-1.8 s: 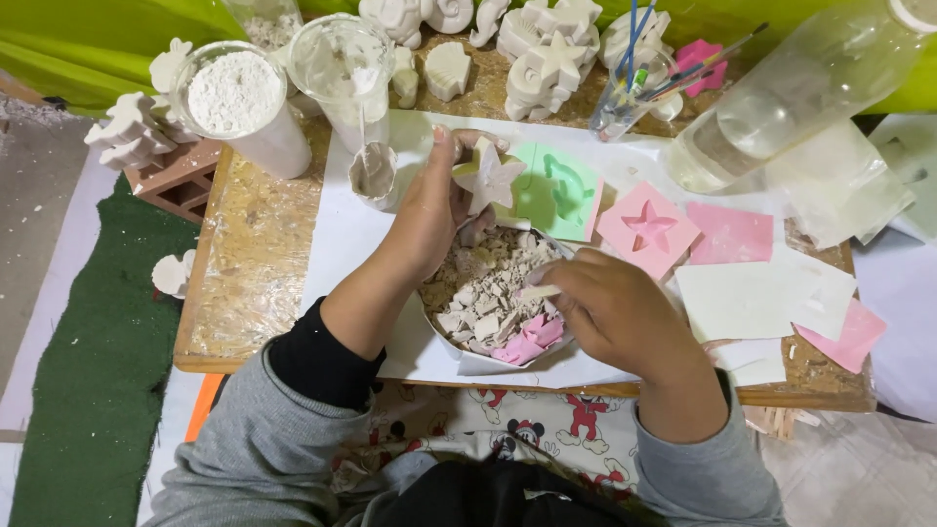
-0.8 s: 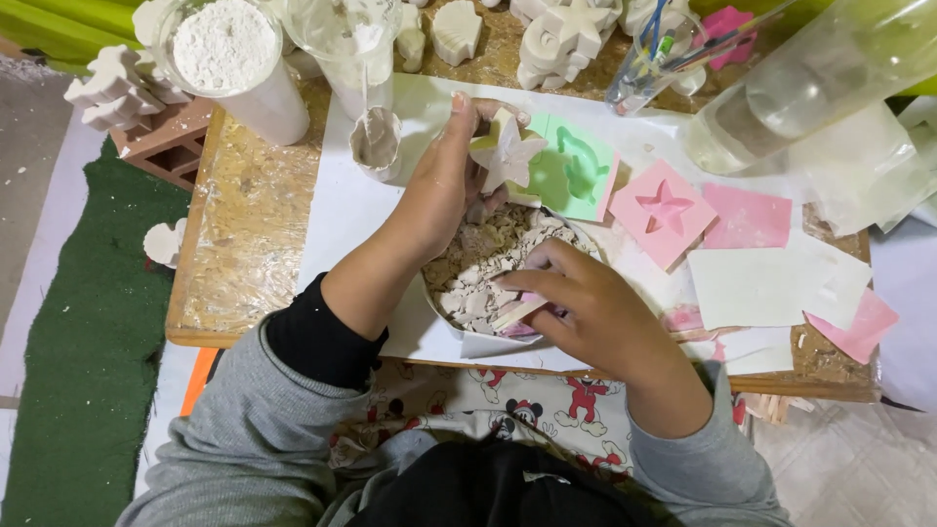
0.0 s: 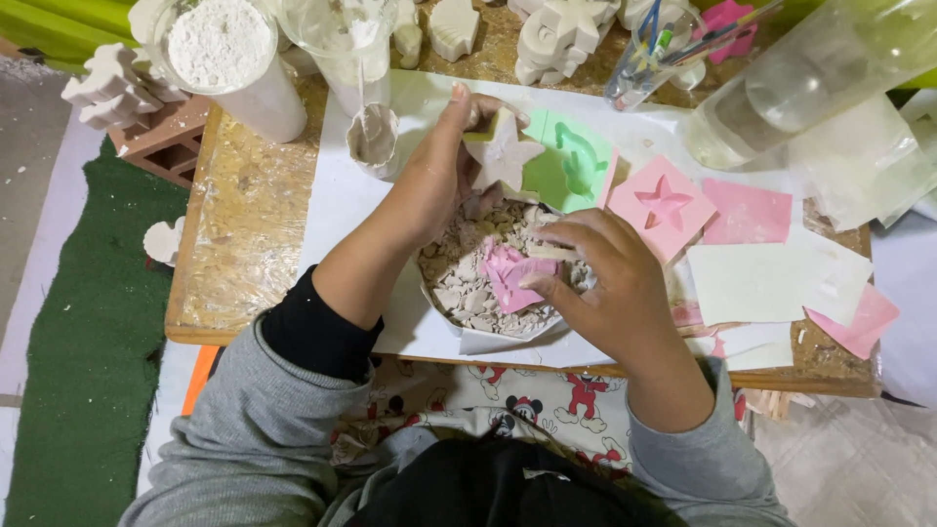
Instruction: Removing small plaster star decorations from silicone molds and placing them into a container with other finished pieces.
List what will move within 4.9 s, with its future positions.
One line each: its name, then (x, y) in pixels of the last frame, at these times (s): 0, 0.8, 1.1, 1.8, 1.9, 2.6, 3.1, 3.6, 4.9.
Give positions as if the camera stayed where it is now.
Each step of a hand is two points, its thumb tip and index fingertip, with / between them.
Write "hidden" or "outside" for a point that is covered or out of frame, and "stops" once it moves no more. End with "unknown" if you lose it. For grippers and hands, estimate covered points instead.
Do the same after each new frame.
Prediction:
plaster star in yellow silicone mold: (502, 154) (535, 194) (539, 196) (535, 202) (535, 196) (528, 201) stops
small wooden stick: (552, 253) (550, 205) (557, 203) (554, 204) (555, 199) (537, 183) (527, 196) stops
left hand: (463, 91)/(514, 130) (517, 147)/(558, 171) (519, 140)/(545, 200) (523, 145)/(554, 186) (524, 141)/(556, 179) (540, 105)/(538, 154) (536, 118)/(515, 157) (548, 110)/(519, 154) (540, 111)/(513, 149)
right hand: (526, 280)/(534, 235) (584, 220)/(570, 216) (590, 217)/(575, 212) (580, 216)/(572, 214) (578, 212)/(577, 209) (585, 169)/(562, 181) (567, 186)/(553, 199) (571, 191)/(547, 201) (579, 185)/(557, 196)

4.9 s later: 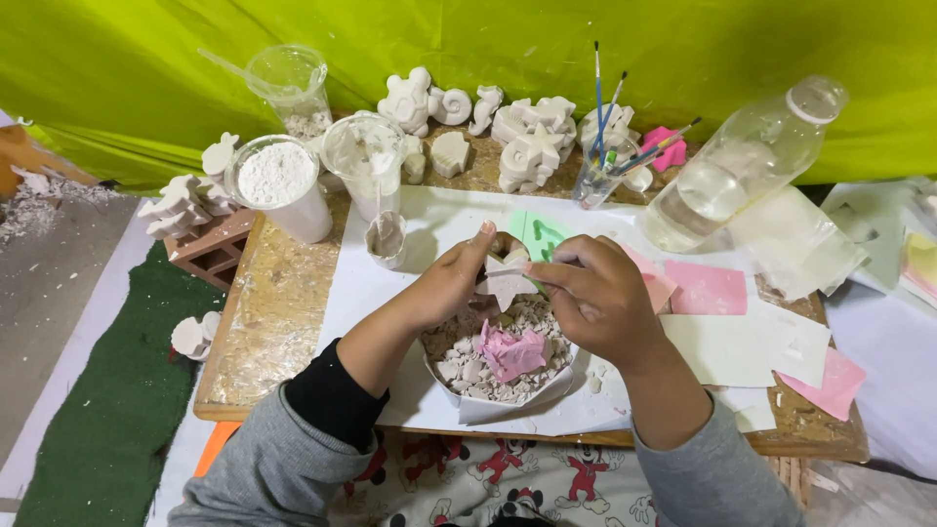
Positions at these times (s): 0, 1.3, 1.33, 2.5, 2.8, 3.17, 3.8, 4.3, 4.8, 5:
plaster star in yellow silicone mold: (507, 278) (505, 276) (505, 276) (507, 258) (509, 263) (509, 265) (512, 271) stops
small wooden stick: (508, 272) (501, 275) (501, 274) (507, 265) (516, 257) (512, 261) (517, 257) (518, 256) (522, 250) (513, 262)
left hand: (507, 213)/(497, 242) (489, 216)/(480, 244) (489, 215)/(481, 243) (479, 217)/(522, 233) (482, 225)/(523, 238) (484, 231)/(523, 242) (499, 233)/(530, 243) (494, 235)/(528, 253) (490, 242)/(525, 261) (488, 231)/(531, 256)
right hand: (546, 266)/(530, 275) (543, 272)/(520, 280) (545, 272)/(523, 279) (540, 272)/(523, 273) (547, 257)/(534, 259) (547, 263)/(532, 264) (546, 258)/(535, 260) (547, 256)/(534, 258) (550, 253)/(539, 255) (539, 262)/(527, 265)

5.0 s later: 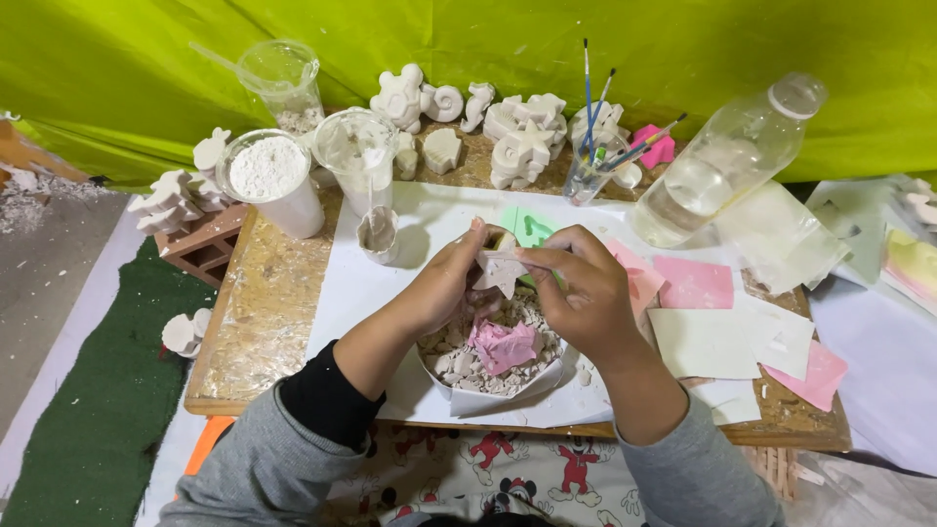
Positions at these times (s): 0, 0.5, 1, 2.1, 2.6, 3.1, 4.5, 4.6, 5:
plaster star in yellow silicone mold: (501, 269) (502, 271) (501, 269) (499, 261) (495, 260) stops
left hand: (478, 225)/(520, 250) (483, 220)/(526, 247) (473, 221)/(518, 249) (467, 216)/(520, 241) (458, 214)/(511, 240) (441, 206)/(507, 237) (433, 201)/(512, 233) (434, 208)/(511, 237) (433, 201)/(508, 229)

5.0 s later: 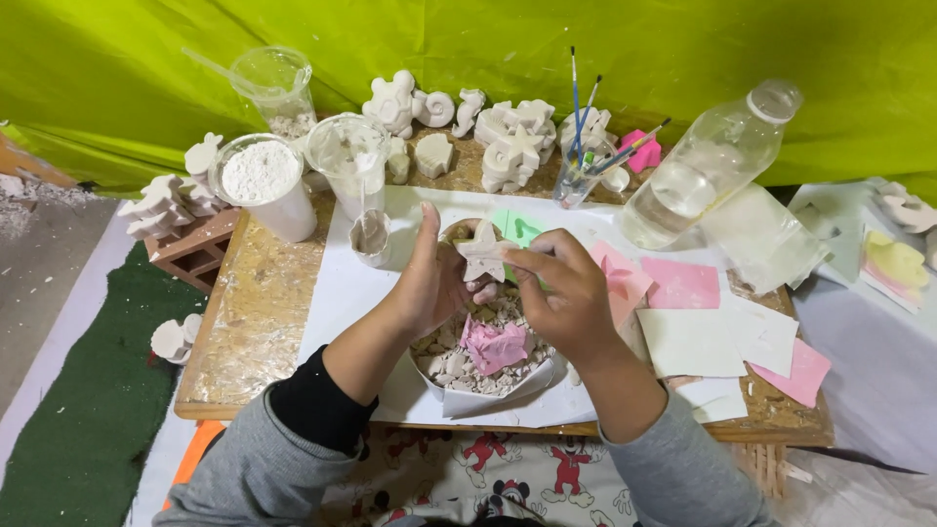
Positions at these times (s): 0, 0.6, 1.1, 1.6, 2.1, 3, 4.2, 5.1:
left hand: (425, 202)/(499, 230) (431, 212)/(499, 239) (433, 210)/(500, 236) (426, 206)/(493, 232) (430, 215)/(494, 243) (440, 219)/(500, 245) stops

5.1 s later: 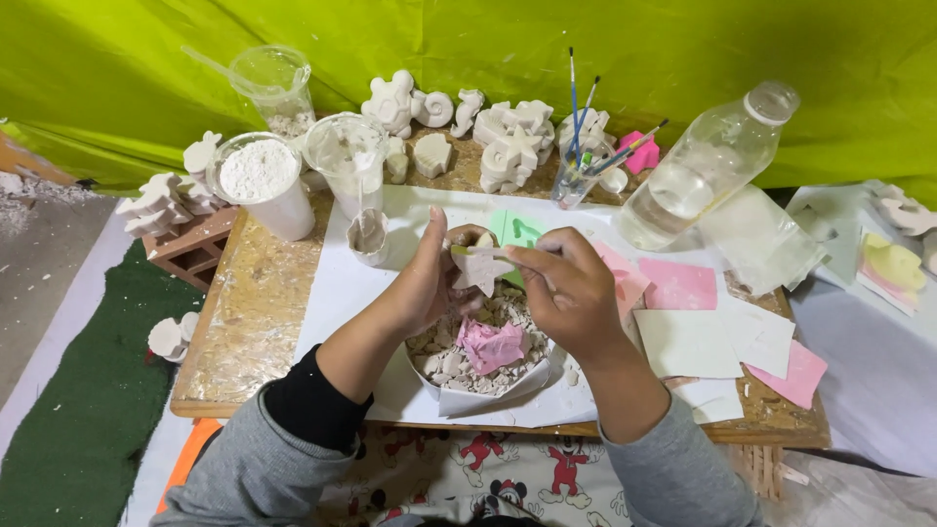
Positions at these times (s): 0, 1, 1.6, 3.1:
left hand: (436, 217)/(496, 246) (438, 207)/(493, 239) (439, 213)/(498, 246) (433, 196)/(487, 223)
right hand: (519, 256)/(508, 259) (519, 256)/(503, 262) (518, 258)/(504, 259) (525, 254)/(509, 237)

